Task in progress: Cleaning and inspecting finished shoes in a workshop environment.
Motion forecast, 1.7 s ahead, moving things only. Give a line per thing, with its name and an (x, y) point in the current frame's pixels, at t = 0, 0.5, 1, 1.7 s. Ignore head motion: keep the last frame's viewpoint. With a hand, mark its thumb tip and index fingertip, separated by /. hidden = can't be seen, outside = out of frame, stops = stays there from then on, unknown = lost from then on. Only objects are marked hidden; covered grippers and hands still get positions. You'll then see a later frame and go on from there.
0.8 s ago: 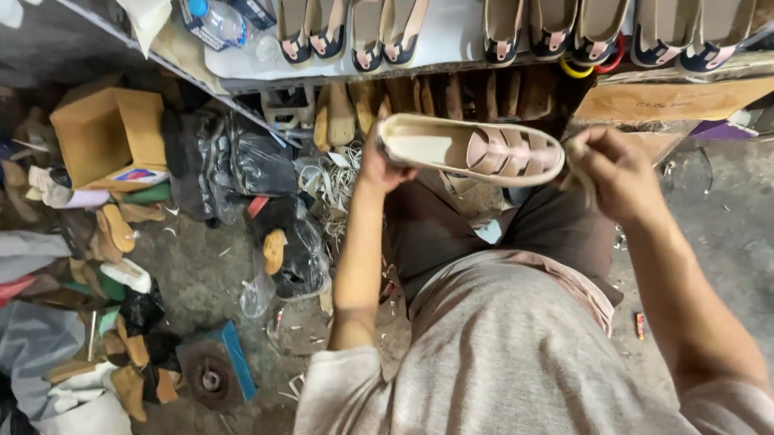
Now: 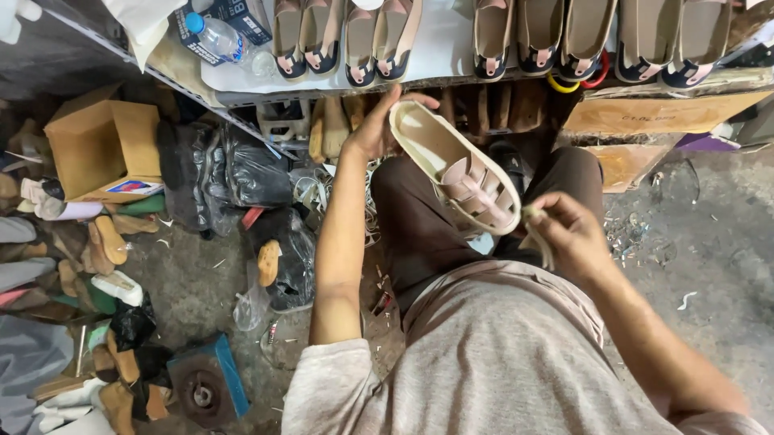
pink and cream strappy shoe: (456, 168) (455, 168) (455, 169) (472, 129)
small beige cleaning strip: (537, 233) (497, 271) (498, 271) (587, 145)
left hand: (397, 83)/(437, 101) (455, 56)/(479, 97) (452, 60)/(482, 96) (400, 157)/(417, 143)
right hand: (528, 222)/(529, 208) (491, 257)/(490, 252) (492, 258)/(491, 251) (596, 118)/(601, 117)

